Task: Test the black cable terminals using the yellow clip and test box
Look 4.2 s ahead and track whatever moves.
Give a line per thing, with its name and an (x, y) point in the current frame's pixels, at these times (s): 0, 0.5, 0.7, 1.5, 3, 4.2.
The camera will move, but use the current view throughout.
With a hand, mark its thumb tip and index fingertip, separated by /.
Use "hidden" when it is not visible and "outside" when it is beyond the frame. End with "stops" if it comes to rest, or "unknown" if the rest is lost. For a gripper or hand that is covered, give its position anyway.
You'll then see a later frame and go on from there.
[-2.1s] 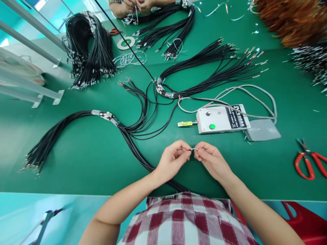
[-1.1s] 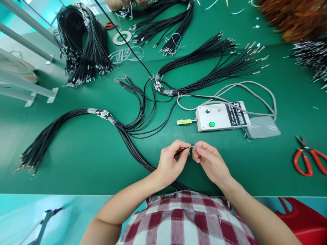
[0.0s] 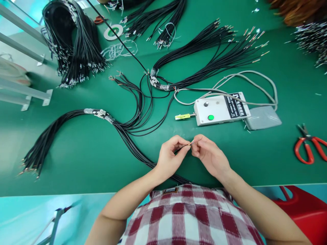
black cable with metal terminals: (184, 145) (185, 144) (185, 145) (181, 142) (180, 144) (170, 120)
left hand: (192, 146)/(189, 147) (191, 145)/(188, 147) (191, 145)/(188, 147) (187, 142)/(183, 145) (181, 142)/(183, 144) (172, 117)/(170, 119)
right hand: (197, 141)/(195, 143) (194, 143)/(193, 146) (192, 147)/(192, 148) (185, 142)/(185, 142) (183, 143)/(186, 145) (187, 112)/(188, 120)

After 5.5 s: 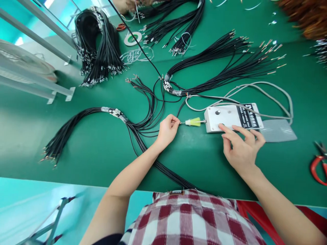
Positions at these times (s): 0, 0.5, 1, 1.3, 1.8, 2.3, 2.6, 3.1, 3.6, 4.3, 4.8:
black cable with metal terminals: (179, 123) (123, 84) hidden hidden hidden hidden hidden hidden hidden hidden hidden
black cable with metal terminals: hidden hidden (167, 173) (187, 154) (200, 158) (195, 152) (194, 152) (196, 150) (195, 148) (193, 153) (192, 152)
left hand: (180, 123)/(179, 124) (115, 64)/(121, 71) (167, 175)/(165, 176) (174, 156)/(172, 158) (209, 162)/(211, 156) (203, 154)/(200, 155) (203, 153)/(201, 156) (205, 152)/(197, 153) (203, 150)/(196, 151) (202, 155)/(202, 157) (205, 155)/(203, 148)
right hand: (226, 136)/(220, 133) (214, 150)/(211, 146) (212, 150)/(209, 145) (210, 155)/(209, 147) (212, 153)/(212, 150) (212, 145)/(207, 148) (208, 147)/(205, 149) (209, 147)/(204, 150) (201, 150)/(200, 152) (204, 157)/(203, 159) (200, 151)/(200, 156)

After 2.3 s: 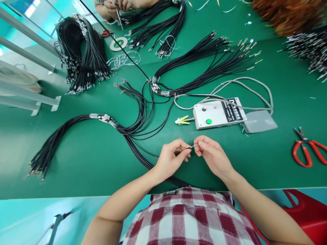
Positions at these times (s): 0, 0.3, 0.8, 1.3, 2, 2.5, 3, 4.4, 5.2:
black cable with metal terminals: (184, 149) (183, 149) (185, 146) (184, 145) (182, 150) (181, 149) (181, 148) (181, 143) (177, 136)
left hand: (192, 150)/(189, 151) (191, 149)/(190, 153) (193, 147)/(186, 149) (191, 146)/(185, 148) (190, 151)/(190, 153) (192, 150)/(192, 144) (187, 146)/(185, 149) (188, 139)/(186, 141) (179, 134)/(177, 138)
right hand: (199, 141)/(195, 144) (195, 142)/(193, 145) (196, 143)/(193, 146) (189, 146)/(189, 148) (192, 153)/(192, 155) (189, 147)/(190, 152) (193, 145)/(193, 147) (190, 143)/(190, 147) (186, 135)/(186, 138)

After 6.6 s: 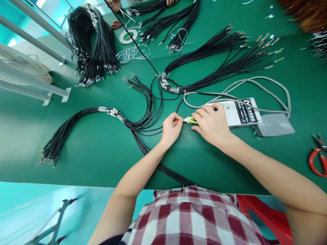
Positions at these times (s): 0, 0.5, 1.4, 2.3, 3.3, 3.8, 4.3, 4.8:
black cable with metal terminals: hidden hidden hidden (203, 157) (199, 149) (198, 146) stops
left hand: (184, 119)/(181, 122) (183, 120)/(180, 122) (162, 114)/(156, 113) (207, 162)/(210, 150) (210, 150)/(200, 150) (208, 148)/(198, 148) (202, 143)/(197, 145) (202, 143)/(200, 144)
right hand: (195, 122)/(196, 118) (223, 133)/(221, 133) (210, 145)/(207, 142) (211, 156)/(208, 152) (207, 148)/(205, 146) (204, 146)/(204, 147) (199, 146)/(200, 149) (200, 145)/(200, 148)

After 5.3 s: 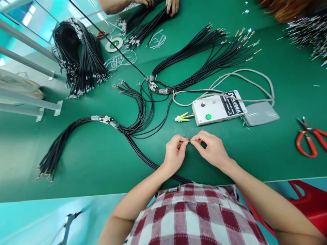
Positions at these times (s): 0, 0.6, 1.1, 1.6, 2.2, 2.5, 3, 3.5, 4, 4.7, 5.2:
black cable with metal terminals: (185, 142) (170, 127) (171, 121) (171, 120) (167, 122) (124, 104) hidden hidden hidden hidden hidden
black cable with metal terminals: hidden hidden hidden hidden hidden hidden (170, 175) (179, 165) (188, 151) (188, 146) (190, 148)
left hand: (187, 140)/(187, 143) (174, 125)/(171, 129) (174, 119)/(172, 121) (174, 119)/(172, 121) (171, 120)/(168, 123) (118, 95)/(122, 102) (167, 177)/(167, 179) (171, 165)/(166, 164) (192, 156)/(193, 149) (191, 146)/(189, 140) (193, 147)/(192, 141)
right hand: (193, 140)/(193, 142) (188, 119)/(185, 116) (187, 113)/(187, 119) (192, 120)/(190, 113) (214, 127)/(211, 127) (207, 138)/(205, 136) (204, 140)/(201, 135) (205, 140)/(202, 136) (199, 146)/(198, 145) (199, 146)/(197, 143) (196, 146)/(196, 146)

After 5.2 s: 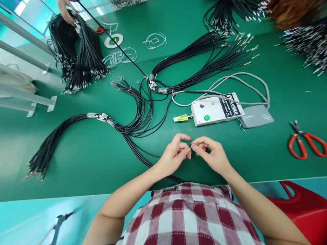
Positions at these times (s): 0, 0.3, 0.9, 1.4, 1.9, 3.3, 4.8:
black cable with metal terminals: (188, 148) (188, 145) (185, 143) (185, 143) (184, 142) (167, 123) (168, 122)
left hand: (191, 148)/(190, 141) (190, 146)/(188, 141) (191, 144)/(189, 144) (190, 144)/(188, 145) (191, 145)/(189, 137) (171, 122)/(168, 125) (168, 121)/(168, 124)
right hand: (193, 146)/(194, 146) (246, 129)/(239, 137) (195, 143)/(189, 136) (197, 144)/(194, 141) (187, 143)/(189, 144) (182, 115)/(184, 118) (215, 127)/(208, 125)

